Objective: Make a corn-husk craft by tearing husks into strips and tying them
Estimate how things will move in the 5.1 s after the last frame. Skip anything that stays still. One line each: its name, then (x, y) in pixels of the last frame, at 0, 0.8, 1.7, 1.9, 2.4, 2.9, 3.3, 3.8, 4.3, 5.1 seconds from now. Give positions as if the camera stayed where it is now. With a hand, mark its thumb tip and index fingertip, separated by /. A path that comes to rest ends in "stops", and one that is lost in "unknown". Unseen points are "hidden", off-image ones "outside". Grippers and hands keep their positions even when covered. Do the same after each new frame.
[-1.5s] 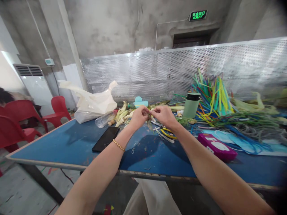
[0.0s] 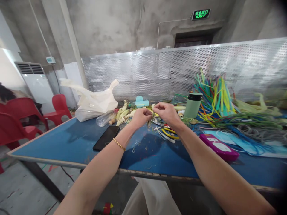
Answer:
left hand: (152, 117)/(151, 117) (154, 114)/(152, 114) (149, 112)/(149, 111) (149, 112)/(148, 114) (148, 112)/(147, 113) (148, 110)/(148, 110) (148, 110)/(148, 110) (147, 112)/(147, 111) (146, 112)/(147, 111) (149, 114)/(150, 114)

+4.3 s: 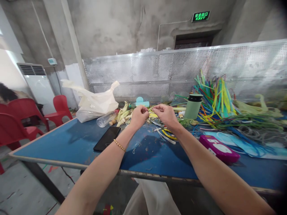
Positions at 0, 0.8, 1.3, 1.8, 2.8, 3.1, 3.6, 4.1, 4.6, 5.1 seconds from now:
left hand: (147, 113)/(147, 112) (149, 115)/(150, 115) (150, 116)/(151, 115) (152, 114)/(150, 116) (152, 116)/(150, 118) (153, 116)/(150, 118) (151, 116)/(151, 118) (150, 116)/(151, 117) (152, 117)/(150, 119) (152, 117)/(149, 118)
right hand: (153, 109)/(153, 110) (153, 111)/(152, 112) (152, 108)/(153, 111) (153, 111)/(152, 112) (149, 113)/(150, 116) (149, 114)/(151, 115) (151, 115)/(150, 115) (153, 116)/(153, 117) (154, 116)/(154, 118) (153, 115)/(151, 116)

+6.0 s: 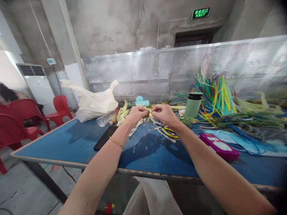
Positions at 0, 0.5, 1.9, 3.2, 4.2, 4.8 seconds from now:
left hand: (150, 113)/(149, 114) (145, 110)/(145, 110) (146, 121)/(149, 121) (150, 115)/(149, 114) (151, 114)/(150, 111) (150, 113)/(148, 114)
right hand: (152, 113)/(152, 114) (146, 117)/(148, 117) (159, 112)/(157, 114) (152, 113)/(151, 115) stops

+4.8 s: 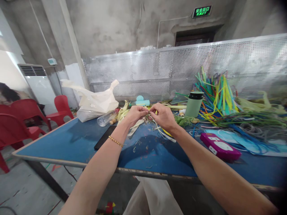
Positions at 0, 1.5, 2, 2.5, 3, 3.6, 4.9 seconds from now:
left hand: (150, 113)/(149, 113) (150, 113)/(150, 110) (151, 113)/(149, 114) (146, 112)/(146, 111) (146, 112)/(149, 111) (150, 113)/(148, 113) (144, 112)/(141, 113)

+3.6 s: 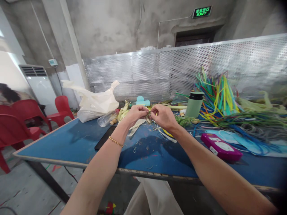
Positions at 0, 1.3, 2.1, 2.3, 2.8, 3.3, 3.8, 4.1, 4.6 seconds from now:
small corn-husk craft piece: (149, 112) (147, 114) (151, 112) (150, 112) (150, 111) (149, 111) (151, 109) (153, 107) (148, 109)
left hand: (150, 113)/(149, 113) (144, 112)/(142, 114) (151, 108)/(150, 111) (149, 112)/(148, 112) (149, 112)/(147, 111) (148, 112)/(146, 112) (151, 110)/(149, 110) (153, 107)/(152, 109) (147, 108)/(146, 108)
right hand: (152, 113)/(152, 114) (151, 113)/(152, 114) (152, 112)/(155, 112) (152, 112)/(154, 112) (152, 112)/(150, 113) (153, 112)/(151, 114) (151, 109)/(153, 113) (152, 108)/(153, 110) (160, 106)/(160, 109)

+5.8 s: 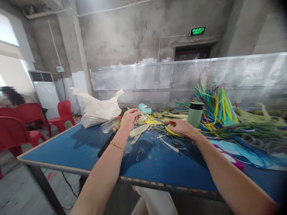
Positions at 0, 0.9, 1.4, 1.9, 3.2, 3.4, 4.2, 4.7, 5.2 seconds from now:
small corn-husk craft piece: (140, 113) (142, 115) (142, 115) (142, 116) (143, 116) (150, 120) (155, 120) (149, 121) (141, 119)
scissors with yellow and red handles: (167, 124) (161, 123) (161, 123) (162, 123) (164, 120) (167, 116) (168, 116) (166, 118) (157, 130)
left hand: (142, 112)/(139, 111) (144, 115)/(143, 115) (143, 115)/(143, 115) (144, 115)/(142, 115) (145, 116)/(144, 115) (152, 117)/(150, 118) (156, 119)/(154, 122) (151, 120)/(150, 120) (143, 118)/(143, 117)
right hand: (168, 127)/(168, 124) (161, 127)/(158, 119) (162, 127)/(157, 120) (162, 127)/(159, 120) (162, 123)/(162, 119) (159, 120)/(162, 116) (159, 120)/(161, 114) (158, 120)/(161, 117) (149, 133)/(155, 134)

